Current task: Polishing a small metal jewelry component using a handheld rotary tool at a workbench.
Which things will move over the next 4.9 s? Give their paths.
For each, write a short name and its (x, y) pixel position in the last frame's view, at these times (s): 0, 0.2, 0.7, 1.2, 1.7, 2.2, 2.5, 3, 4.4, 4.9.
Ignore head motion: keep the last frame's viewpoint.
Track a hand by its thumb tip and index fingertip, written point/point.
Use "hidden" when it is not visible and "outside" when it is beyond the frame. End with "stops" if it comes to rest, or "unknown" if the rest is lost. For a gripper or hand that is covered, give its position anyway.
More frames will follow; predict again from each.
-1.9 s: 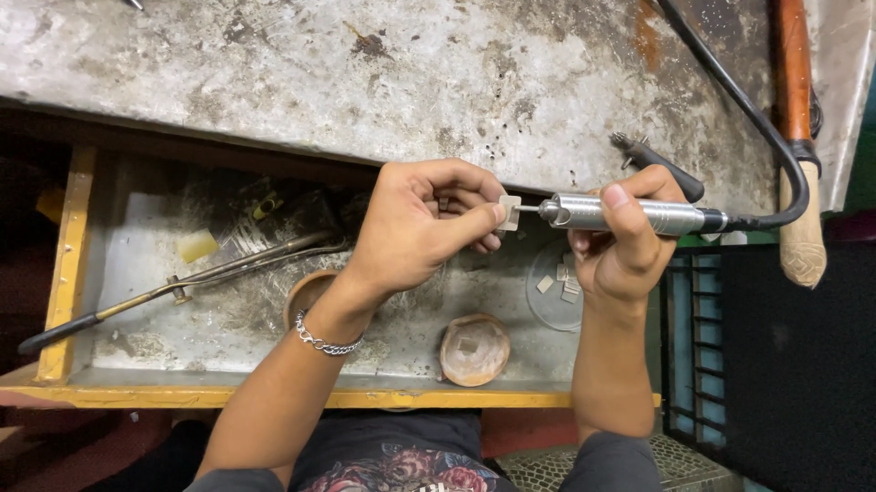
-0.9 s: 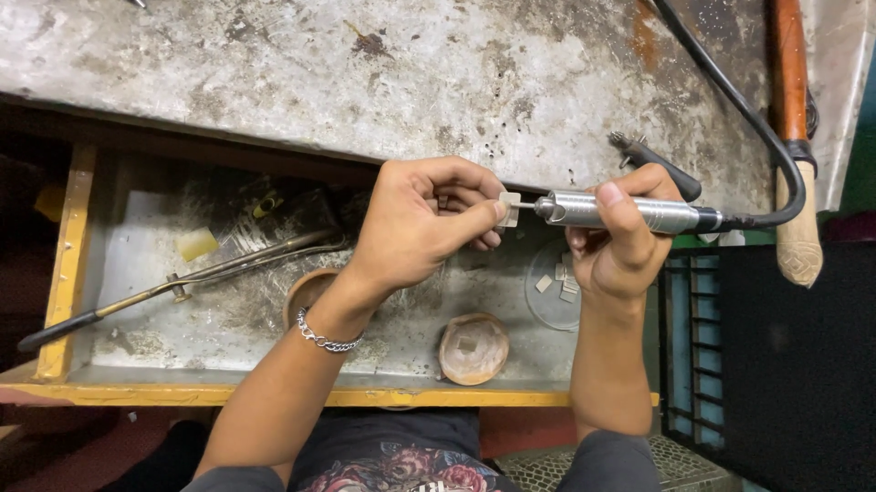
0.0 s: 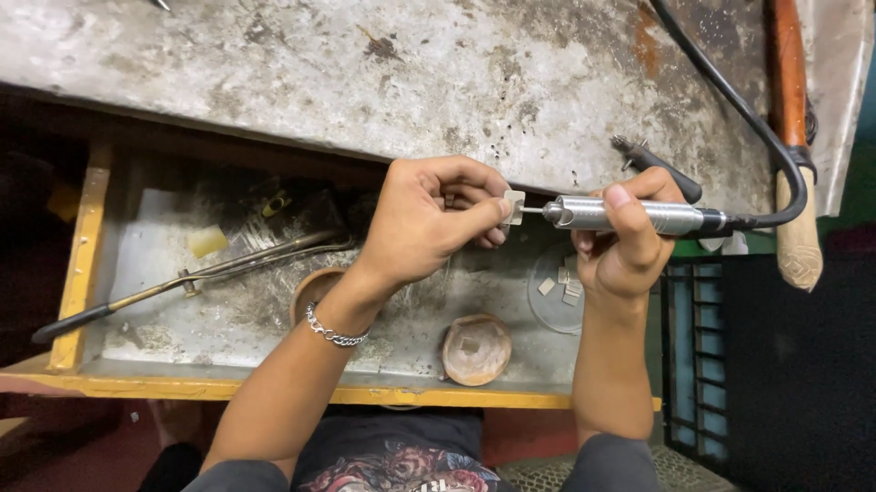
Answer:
silver rotary tool handpiece: (632, 216) (633, 217) (632, 217) (637, 217) (634, 214) (635, 216) (633, 214) (631, 214) (629, 218) (672, 227)
left hand: (508, 207)/(511, 193) (508, 208)/(512, 193) (509, 207)/(511, 195) (509, 206)/(511, 190) (511, 207)/(512, 193) (511, 206)/(512, 192) (511, 207)/(513, 191) (512, 205)/(515, 191) (509, 205)/(511, 192) (509, 206)/(525, 178)
right hand: (612, 189)/(614, 204) (612, 189)/(615, 203) (609, 188)/(611, 203) (614, 187)/(610, 200) (613, 185)/(610, 201) (614, 187)/(611, 201) (614, 186)/(611, 200) (610, 184)/(608, 198) (606, 190)/(607, 203) (711, 250)/(683, 198)

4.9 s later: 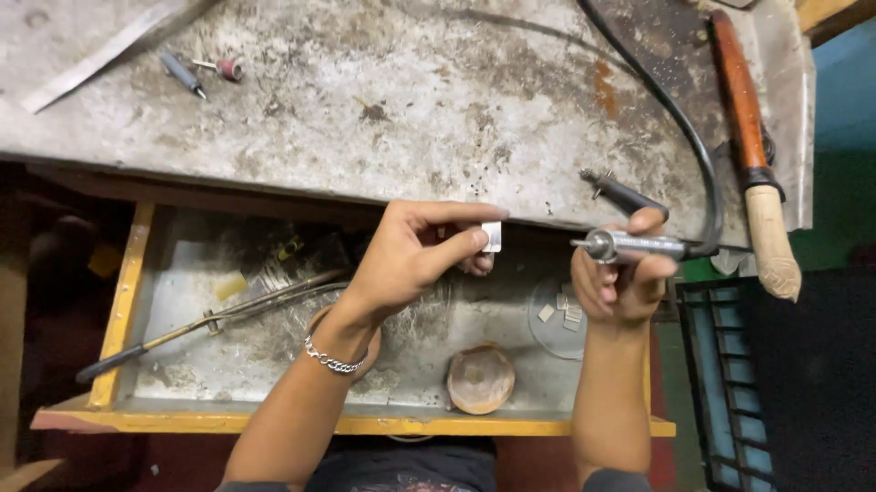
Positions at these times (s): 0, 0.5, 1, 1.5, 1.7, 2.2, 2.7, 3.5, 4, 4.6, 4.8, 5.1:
silver rotary tool handpiece: (635, 246) (600, 258) (603, 253) stops
left hand: (483, 235)/(497, 211) (479, 230)/(481, 212) (481, 240)/(484, 227) (484, 238)/(487, 218) (485, 233)/(486, 216) (489, 234)/(488, 219) stops
right hand: (671, 264)/(642, 220) (570, 258)/(575, 239) (567, 244)/(572, 227) (571, 242)/(567, 232) (572, 238)/(570, 231) (573, 235)/(567, 229) (569, 236)/(564, 228) (565, 236)/(561, 231) stops

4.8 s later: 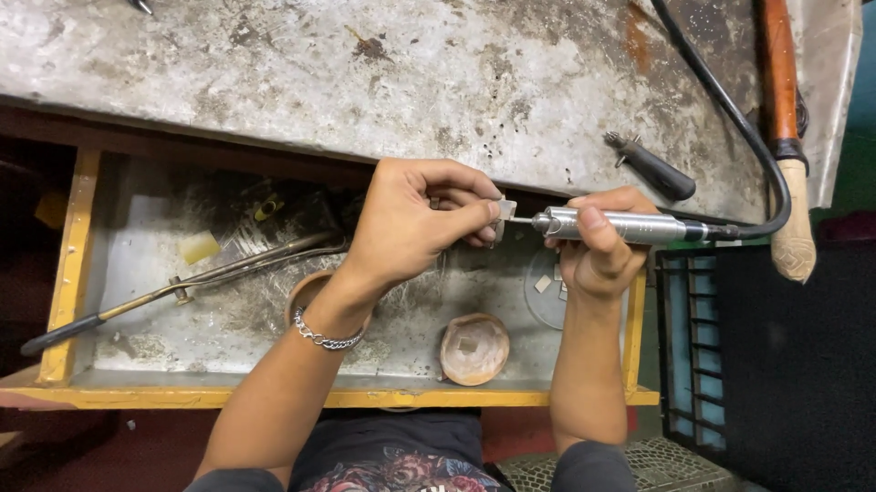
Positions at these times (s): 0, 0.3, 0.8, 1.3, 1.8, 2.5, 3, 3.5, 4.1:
right hand: (581, 211)/(576, 206) (581, 210)/(576, 206) (577, 208)/(573, 204) (584, 206)/(578, 200) (584, 206)/(578, 200) (600, 205)/(588, 201) (594, 205)/(584, 199) (579, 204)/(574, 201) (581, 207)/(578, 198)

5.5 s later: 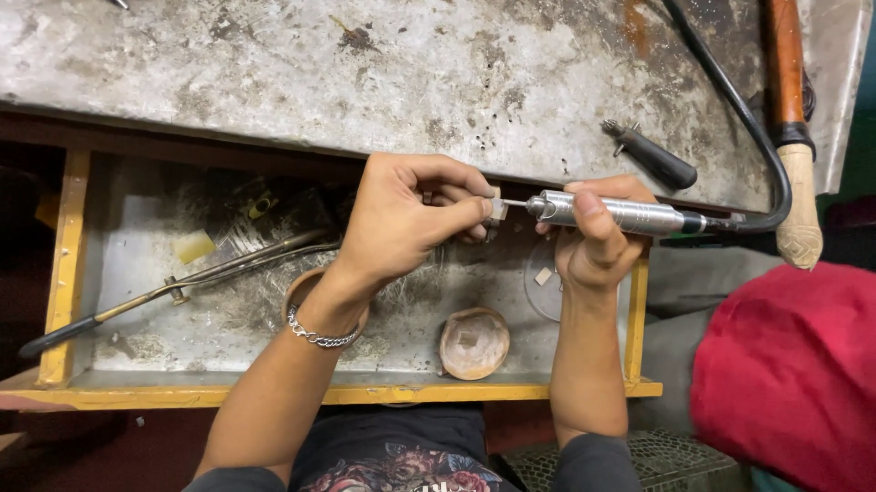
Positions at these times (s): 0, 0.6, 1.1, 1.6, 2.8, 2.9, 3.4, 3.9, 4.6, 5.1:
right hand: (571, 198)/(569, 190) (572, 200)/(570, 193) (574, 200)/(568, 196) (573, 199)/(568, 196) (569, 200)/(565, 194) (574, 200)/(572, 194) (572, 198)/(566, 193) (572, 198)/(566, 193) (578, 195)/(571, 190) (606, 185)/(591, 180)

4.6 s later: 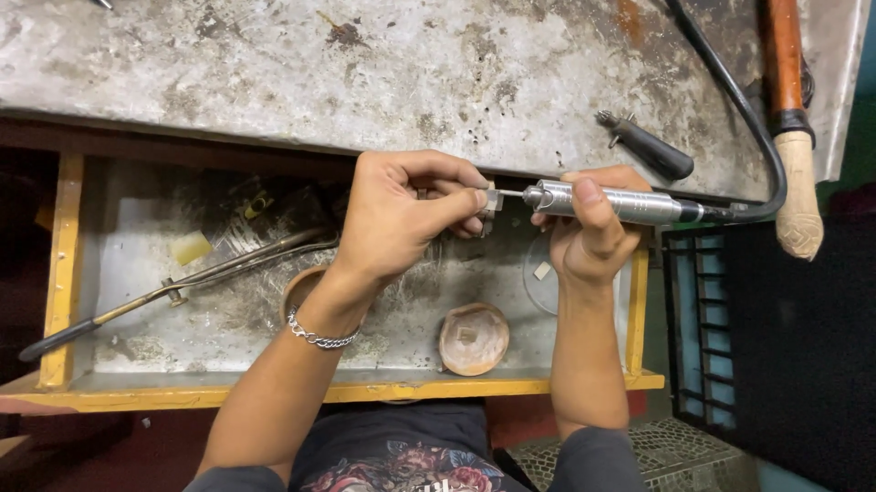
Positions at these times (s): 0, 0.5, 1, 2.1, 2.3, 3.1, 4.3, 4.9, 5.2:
left hand: (480, 198)/(484, 181) (481, 198)/(486, 181) (487, 207)/(492, 165) (490, 206)/(487, 181) stops
right hand: (573, 188)/(567, 183) (601, 178)/(587, 173) (615, 185)/(589, 175) (591, 194)/(582, 182) (580, 190)/(573, 181) (579, 185)/(574, 182) (571, 183)/(569, 182) (569, 183)/(567, 183) (564, 185)/(563, 185)

